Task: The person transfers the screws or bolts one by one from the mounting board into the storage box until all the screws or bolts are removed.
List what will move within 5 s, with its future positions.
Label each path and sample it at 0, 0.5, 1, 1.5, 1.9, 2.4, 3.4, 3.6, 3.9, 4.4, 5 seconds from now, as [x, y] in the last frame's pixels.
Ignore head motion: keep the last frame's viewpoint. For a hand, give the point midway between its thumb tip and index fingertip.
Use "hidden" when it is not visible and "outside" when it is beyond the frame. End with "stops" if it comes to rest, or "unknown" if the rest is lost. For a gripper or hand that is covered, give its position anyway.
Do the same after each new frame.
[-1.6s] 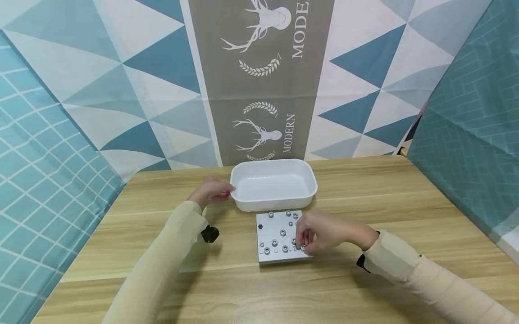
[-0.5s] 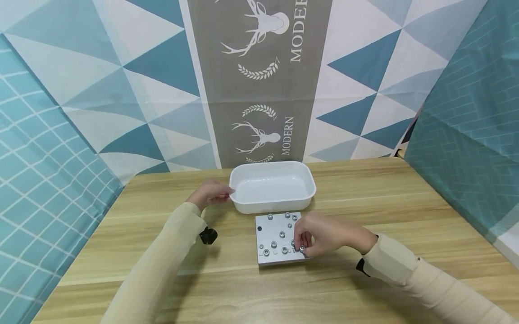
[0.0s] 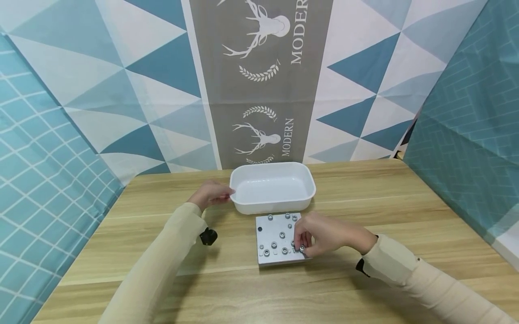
silver socket head bolt: [302, 248] [301, 248] [301, 248] [301, 246] [300, 244] [301, 240] [301, 212] [298, 208] [295, 203] [289, 195] [284, 188]
right hand: [299, 252] [298, 251] [299, 251] [299, 247] [298, 246] [298, 242] [297, 212] [295, 208] [292, 203] [285, 195] [279, 190]

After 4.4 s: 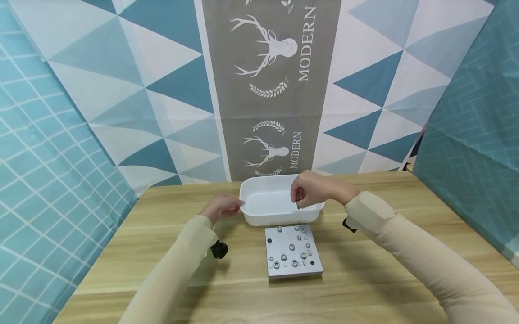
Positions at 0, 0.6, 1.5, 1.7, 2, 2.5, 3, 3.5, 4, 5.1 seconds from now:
silver socket head bolt: [298, 204] [293, 198] [284, 193] stops
right hand: [294, 205] [288, 199] [279, 192] [278, 190] [277, 190] [277, 193] [277, 193] [280, 194] [285, 198] [288, 222]

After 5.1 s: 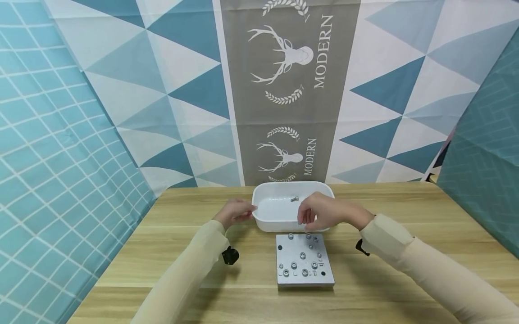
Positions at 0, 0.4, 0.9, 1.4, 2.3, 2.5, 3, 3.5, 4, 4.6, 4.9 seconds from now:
slim silver socket head bolt: [319, 255] [319, 255] [319, 255] [319, 256] [319, 256] [319, 255] [318, 255] [317, 253] [318, 250] [314, 238] [311, 229]
right hand: [300, 229] [303, 246] [311, 258] [314, 260] [316, 259] [315, 259] [314, 258] [314, 255] [313, 249] [310, 237] [308, 227]

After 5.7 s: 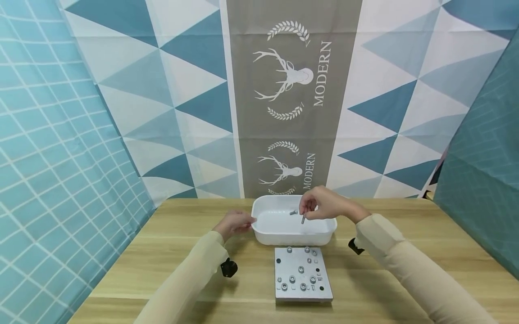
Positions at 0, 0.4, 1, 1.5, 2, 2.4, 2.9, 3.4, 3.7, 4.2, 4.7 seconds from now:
slim silver socket head bolt: [303, 219] [297, 210] [295, 201] [292, 202] [292, 205] [291, 206] [285, 213] stops
right hand: [301, 216] [295, 208] [293, 199] [290, 200] [289, 202] [288, 205] [288, 203] [293, 204] [296, 206] [298, 217] [302, 228]

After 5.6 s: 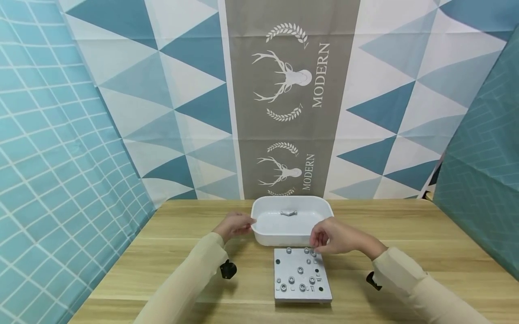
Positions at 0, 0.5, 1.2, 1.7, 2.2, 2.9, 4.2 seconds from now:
silver socket head bolt: [314, 253] [314, 253] [313, 254] [313, 253] [313, 251] [314, 245] [309, 231]
right hand: [311, 252] [311, 257] [309, 258] [310, 257] [312, 253] [313, 246] [307, 231]

